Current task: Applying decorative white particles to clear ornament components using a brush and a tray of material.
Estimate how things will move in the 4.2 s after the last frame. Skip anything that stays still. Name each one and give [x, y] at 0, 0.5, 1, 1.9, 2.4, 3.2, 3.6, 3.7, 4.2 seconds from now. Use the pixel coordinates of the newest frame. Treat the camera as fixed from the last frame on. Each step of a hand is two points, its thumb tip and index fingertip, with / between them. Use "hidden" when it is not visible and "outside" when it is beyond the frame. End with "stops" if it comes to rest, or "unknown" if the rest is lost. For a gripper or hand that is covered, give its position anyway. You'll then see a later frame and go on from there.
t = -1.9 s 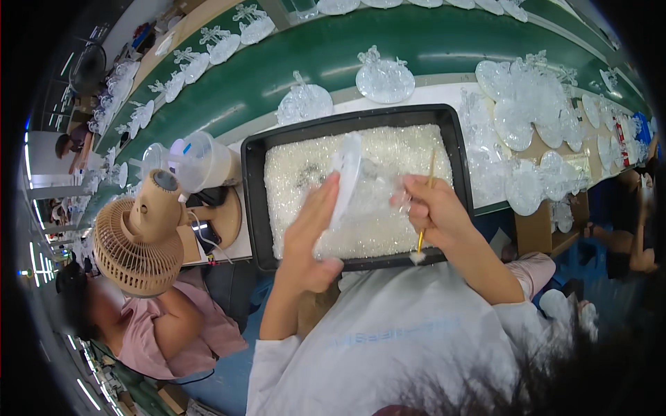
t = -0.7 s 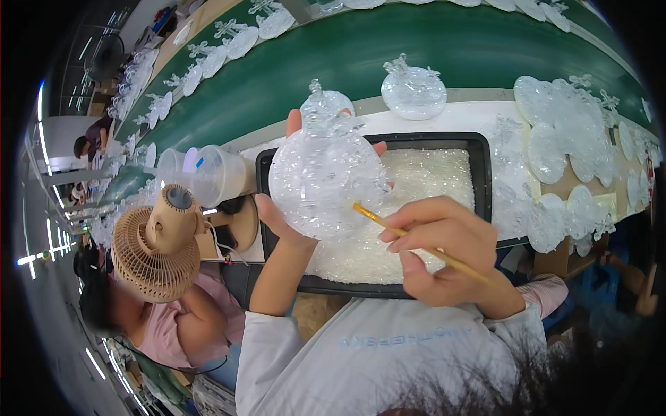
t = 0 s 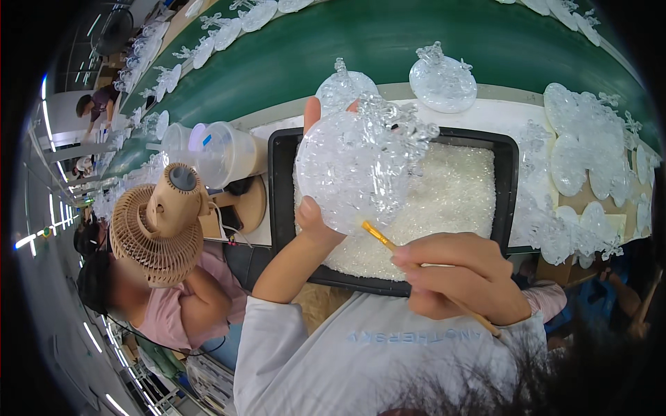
thin yellow-handled brush: [429, 277] [417, 281] [453, 288] [425, 297] [448, 284] [457, 287] [455, 289] [456, 292] [468, 293]
clear cross ornament on round white base: [354, 166] [356, 175] [349, 183] hidden hidden [358, 210] [361, 215] [359, 213] [348, 210]
left hand: [300, 198]/[311, 96] [322, 216]/[297, 100] [282, 232]/[315, 99] unknown
right hand: [408, 291]/[416, 275] [401, 299]/[410, 280] [441, 316]/[455, 300] [407, 302]/[414, 291] [431, 288]/[440, 280] [430, 281]/[440, 275] [431, 281]/[444, 275] [436, 286]/[449, 285] [440, 317]/[456, 291]

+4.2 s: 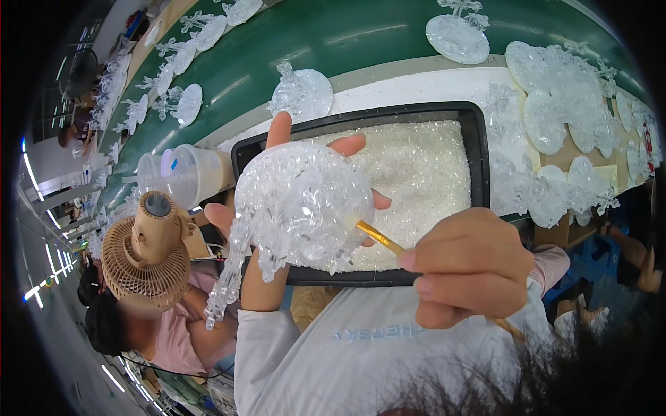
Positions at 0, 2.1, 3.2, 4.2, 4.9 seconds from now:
thin yellow-handled brush: [435, 277] [481, 267] [411, 245] [420, 266] [436, 270]
clear cross ornament on round white base: [302, 208] [319, 239] [322, 202] [317, 204] [314, 204]
left hand: [199, 200]/[290, 108] [204, 214]/[362, 157] [217, 185]/[337, 111] [210, 195]/[322, 110] [208, 197]/[317, 109]
right hand: [406, 306]/[420, 276] [441, 322]/[474, 301] [404, 251]/[407, 254] [405, 272]/[411, 268] [432, 277]/[437, 272]

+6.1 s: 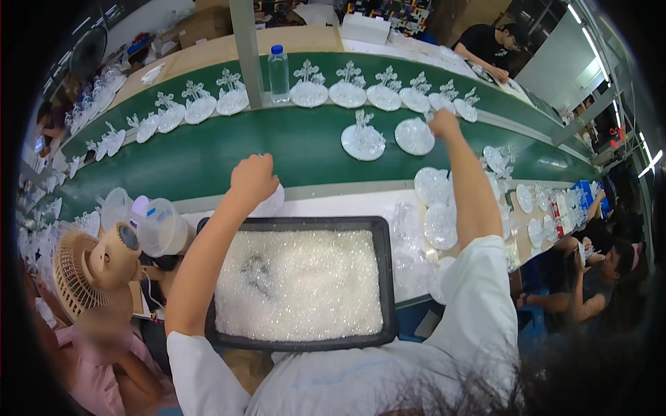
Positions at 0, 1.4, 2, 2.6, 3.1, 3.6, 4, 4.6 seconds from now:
thin yellow-handled brush: [437, 120] [385, 213] [342, 259] [344, 214] [367, 238] [374, 271] [371, 280] [361, 291]
clear cross ornament on round white base: [416, 135] [444, 176] stops
clear cross ornament on round white base: [264, 198] [448, 153] stops
clear cross ornament on round white base: [363, 140] [354, 194] [324, 252] [343, 271] [343, 274] [329, 258] [318, 251] [319, 247]
left hand: [273, 178]/[265, 163] [332, 264]/[345, 239] [302, 274]/[302, 236] [318, 288]/[307, 243] [317, 287]/[318, 249] [284, 257]/[282, 229] [284, 256]/[285, 219] [278, 284]/[284, 231]
right hand: [433, 121]/[437, 117] [391, 208]/[376, 200] [331, 276]/[322, 257] [325, 259]/[333, 240] [330, 246]/[354, 245] [349, 265]/[361, 267] [350, 274]/[356, 268] [354, 266]/[355, 252]

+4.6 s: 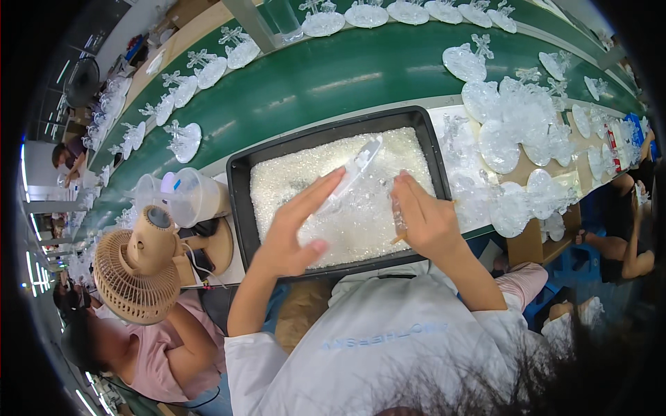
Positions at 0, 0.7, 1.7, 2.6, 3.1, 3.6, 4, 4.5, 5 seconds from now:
thin yellow-handled brush: [414, 227] [424, 220] [428, 216] [372, 212] [376, 244] [359, 236] [383, 229] [406, 237] [380, 225]
clear cross ornament on round white base: [362, 179] [348, 181] [313, 162] [303, 159] [306, 164] [303, 169] [308, 169] [304, 165] [301, 166]
left hand: [309, 232]/[315, 168] [286, 240]/[301, 179] [239, 154]/[313, 114] [245, 175]/[302, 118] [244, 192]/[293, 120] [261, 211]/[292, 119] [256, 206]/[296, 118] [232, 163]/[303, 120] unknown
right hand: [404, 197]/[402, 180] [399, 194]/[399, 177] [467, 243]/[426, 215] [375, 218]/[374, 211] [381, 281]/[394, 255] [352, 262]/[366, 243] [380, 258]/[396, 237] [412, 278]/[424, 253] [378, 237]/[380, 227]

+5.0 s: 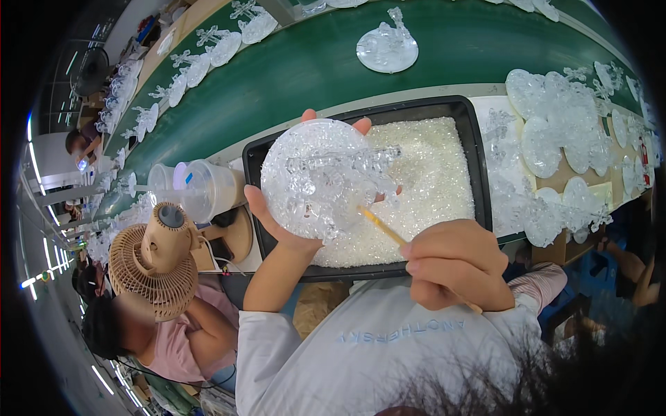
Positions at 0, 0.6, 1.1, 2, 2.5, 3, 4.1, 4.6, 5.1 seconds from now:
thin yellow-handled brush: [416, 255] [413, 255] [445, 279] [422, 46] [407, 6] [540, 36] [444, 144] [482, 137] [481, 167]
clear cross ornament on round white base: [327, 182] [323, 183] [316, 208] [355, 195] [414, 22] [503, 47] stops
clear cross ornament on round white base: [387, 48] [387, 48] [387, 48] [387, 48] [387, 48] [535, 44] [432, 219] [405, 230] [383, 225]
right hand: [413, 267]/[416, 258] [407, 270]/[413, 267] [448, 322]/[456, 302] [446, 243]/[442, 222] [395, 14]/[407, 8] [516, 22]/[517, 20] [423, 164]/[416, 155] [465, 192]/[441, 167] [436, 213]/[447, 187]

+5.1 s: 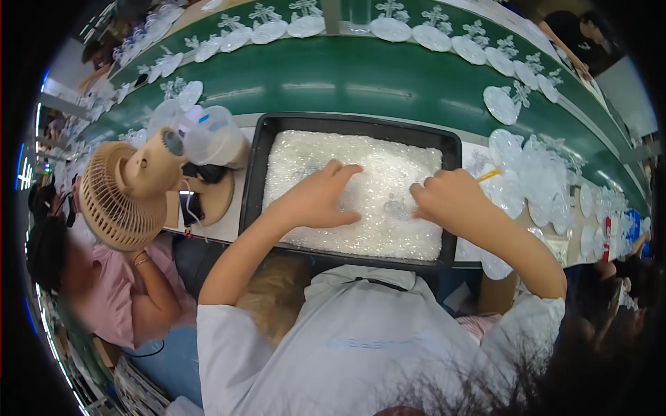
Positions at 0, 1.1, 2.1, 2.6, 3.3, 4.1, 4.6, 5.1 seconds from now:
thin yellow-handled brush: [458, 188] [416, 243] [436, 226] [467, 232] [397, 221] [379, 219] [364, 220] [395, 238]
clear cross ornament on round white base: [377, 203] [395, 180] [383, 168] [364, 144] [350, 147] [340, 149] [338, 150] [334, 154]
left hand: [362, 224]/[364, 175] [344, 183]/[354, 153] [335, 188]/[357, 160] [281, 122]/[375, 120] unknown
right hand: [412, 219]/[426, 199] [411, 201]/[397, 204] [419, 191]/[398, 194] [547, 219]/[486, 185] [388, 221]/[391, 209] [362, 235]/[379, 217] [364, 238]/[372, 221] [387, 249]/[402, 234]

